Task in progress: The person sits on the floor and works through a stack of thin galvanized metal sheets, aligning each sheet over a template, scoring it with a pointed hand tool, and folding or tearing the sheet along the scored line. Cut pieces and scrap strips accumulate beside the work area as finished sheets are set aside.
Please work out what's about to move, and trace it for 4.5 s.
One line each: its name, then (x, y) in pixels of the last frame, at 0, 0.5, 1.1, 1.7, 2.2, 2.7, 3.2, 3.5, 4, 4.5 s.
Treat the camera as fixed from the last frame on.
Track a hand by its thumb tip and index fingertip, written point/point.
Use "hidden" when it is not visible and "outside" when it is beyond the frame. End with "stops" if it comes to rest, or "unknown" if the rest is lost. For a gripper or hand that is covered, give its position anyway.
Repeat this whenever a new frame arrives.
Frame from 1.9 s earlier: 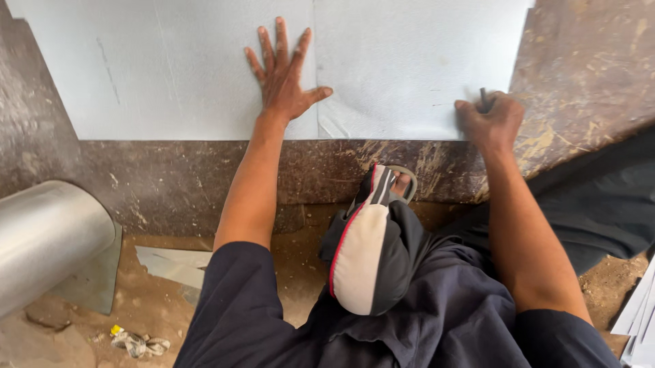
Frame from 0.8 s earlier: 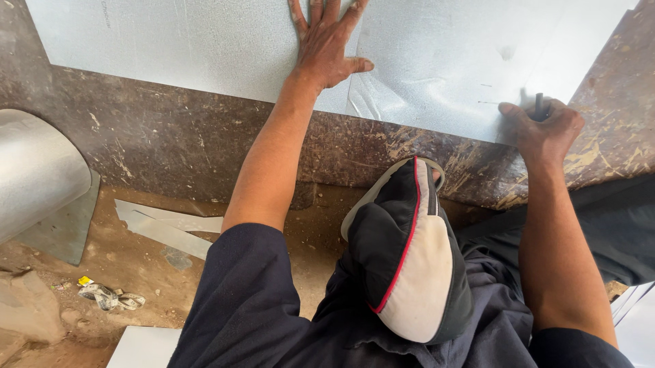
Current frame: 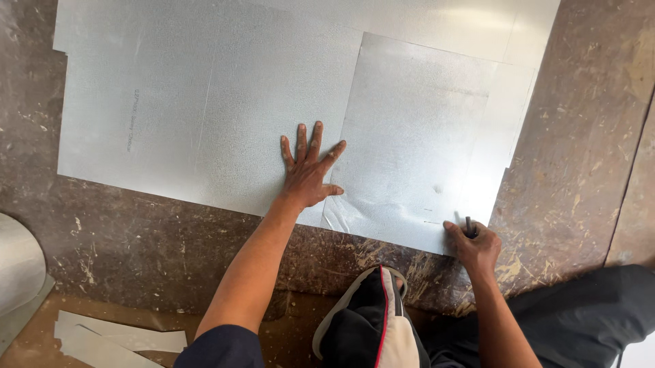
dark pointed metal scriber: (470, 228) (470, 227) (474, 231) (473, 232) (459, 229) (466, 224) (515, 154) (534, 87) (481, 236) (465, 258)
small creased rectangular metal template: (408, 143) (410, 143) (410, 172) (407, 178) (393, 166) (404, 143) (407, 148) (407, 145) (402, 143) (402, 139)
right hand: (449, 226)/(457, 236) (449, 227)/(457, 235) (456, 228)/(459, 236) (453, 228)/(458, 236) (443, 230)/(452, 240) (455, 217)/(461, 233) (533, 146)/(502, 160) (538, 73)/(516, 95) (479, 216)/(474, 238) (462, 252)/(458, 268)

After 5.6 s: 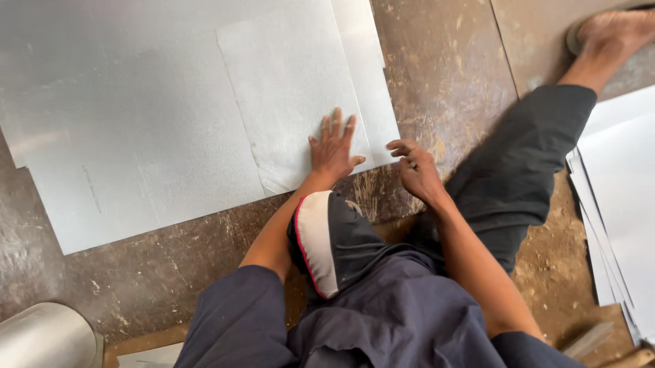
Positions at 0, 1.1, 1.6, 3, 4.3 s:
dark pointed metal scriber: (411, 164) (404, 107) (399, 84) (642, 335) (573, 271)
small creased rectangular metal template: (292, 97) (288, 47) (283, 26) (287, 122) (287, 122)
large metal sheet with notched corners: (184, 77) (180, 49) (182, 40) (119, 84) (119, 84)
long rectangular shiny metal sheet: (626, 210) (626, 210) (626, 210) (640, 216) outside
left hand: (364, 160)/(349, 115) (253, 117)/(220, 96) (247, 82)/(219, 54) (312, 172)/(315, 157) outside
right hand: (403, 161)/(395, 152) (381, 86)/(386, 92) (379, 62)/(380, 63) outside outside/(622, 262)

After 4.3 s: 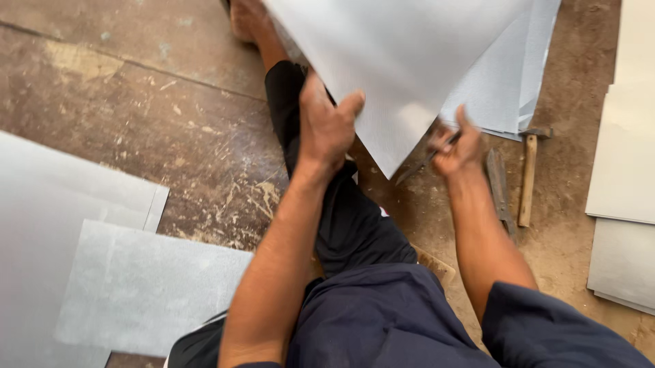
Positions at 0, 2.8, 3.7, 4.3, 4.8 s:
dark pointed metal scriber: (430, 155) hidden (223, 222) (194, 240) (198, 241)
small creased rectangular metal template: (154, 291) (159, 367) (137, 274) (125, 297) (136, 301)
long rectangular shiny metal sheet: (399, 46) (131, 279) (165, 150) (135, 175) (133, 188)
left hand: (357, 90)/(353, 69) outside (149, 351)/(145, 359) (179, 357)/(181, 363) (198, 366)/outside
right hand: (465, 108)/(444, 116) (226, 234)/(220, 223) (214, 233)/(215, 224) (193, 262)/(198, 252) (194, 262)/(205, 255)

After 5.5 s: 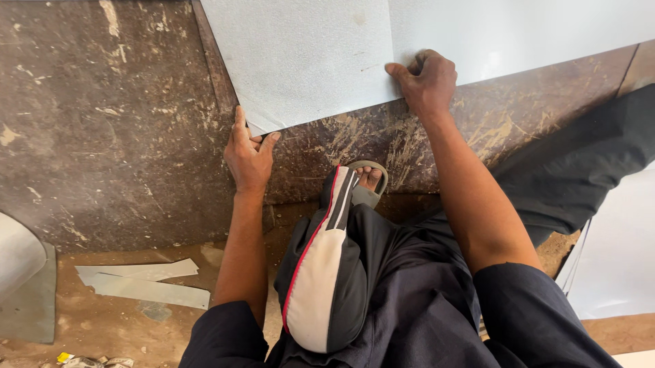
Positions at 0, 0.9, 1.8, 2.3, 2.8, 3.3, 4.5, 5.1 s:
dark pointed metal scriber: (417, 66) (416, 70) (428, 54) (428, 55) (427, 54) (424, 59) (410, 58) (415, 62)
small creased rectangular metal template: (302, 36) (302, 26) outside outside outside outside outside outside
left hand: (276, 132)/(239, 108) (277, 132)/(240, 105) (281, 124)/(246, 100) (282, 122)/(246, 98) (268, 114)/(245, 98) (260, 111)/(243, 100) (220, 38)/(195, 28) outside
right hand: (386, 65)/(410, 76) (386, 65)/(415, 73) (400, 60)/(418, 70) (401, 59)/(420, 69) (398, 57)/(416, 66) (396, 58)/(412, 68) (390, 65)/(406, 81) (394, 67)/(407, 83)

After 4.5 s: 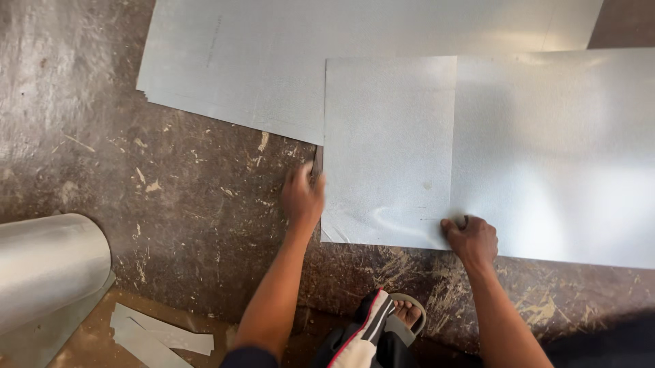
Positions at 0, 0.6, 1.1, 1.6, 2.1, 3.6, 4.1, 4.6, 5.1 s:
dark pointed metal scriber: (462, 223) (466, 227) (466, 227) (459, 224) (505, 220) (472, 240) (483, 247) (459, 289) (489, 256)
small creased rectangular metal template: (389, 151) (391, 152) (391, 151) (388, 151) (387, 148) (384, 149) (389, 159) (386, 181) (395, 156)
left hand: (323, 174)/(308, 164) (353, 82)/(317, 84) (353, 81)/(316, 81) (372, 74)/(356, 66) (436, 190)/(435, 126) (437, 194)/(437, 130) (425, 234)/(436, 185) (437, 249)/(434, 190) (392, 219)/(372, 190)
right hand: (443, 223)/(455, 239) (447, 226)/(457, 242) (445, 226)/(457, 241) (443, 222)/(452, 240) (481, 206)/(487, 237) (464, 236)/(467, 255) (476, 226)/(465, 244) (452, 289)/(455, 305) (489, 258)/(476, 253)

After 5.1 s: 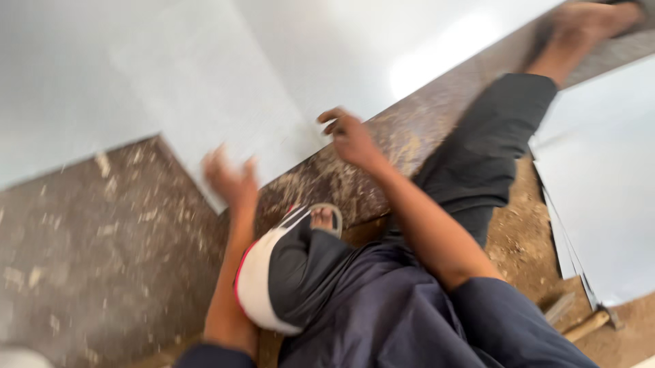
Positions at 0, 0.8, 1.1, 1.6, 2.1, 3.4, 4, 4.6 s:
dark pointed metal scriber: (339, 130) (359, 136) (376, 136) (368, 123) (361, 118) (364, 121) stops
small creased rectangular metal template: (215, 97) (255, 101) (267, 92) (263, 93) (266, 114) (243, 84) (247, 79) (246, 79)
long rectangular shiny metal sheet: (327, 46) (335, 46) (327, 49) (286, 84) stops
left hand: (257, 153)/(220, 139) (193, 172)/(196, 178) (177, 178)/(174, 183) (171, 178)/(125, 168) (249, 172)/(206, 134) (246, 175)/(212, 135) stops
right hand: (339, 131)/(328, 134) (344, 142)/(353, 150) (359, 136)/(365, 148) (353, 128)/(359, 120) (353, 126)/(356, 118) (350, 127)/(358, 122) stops

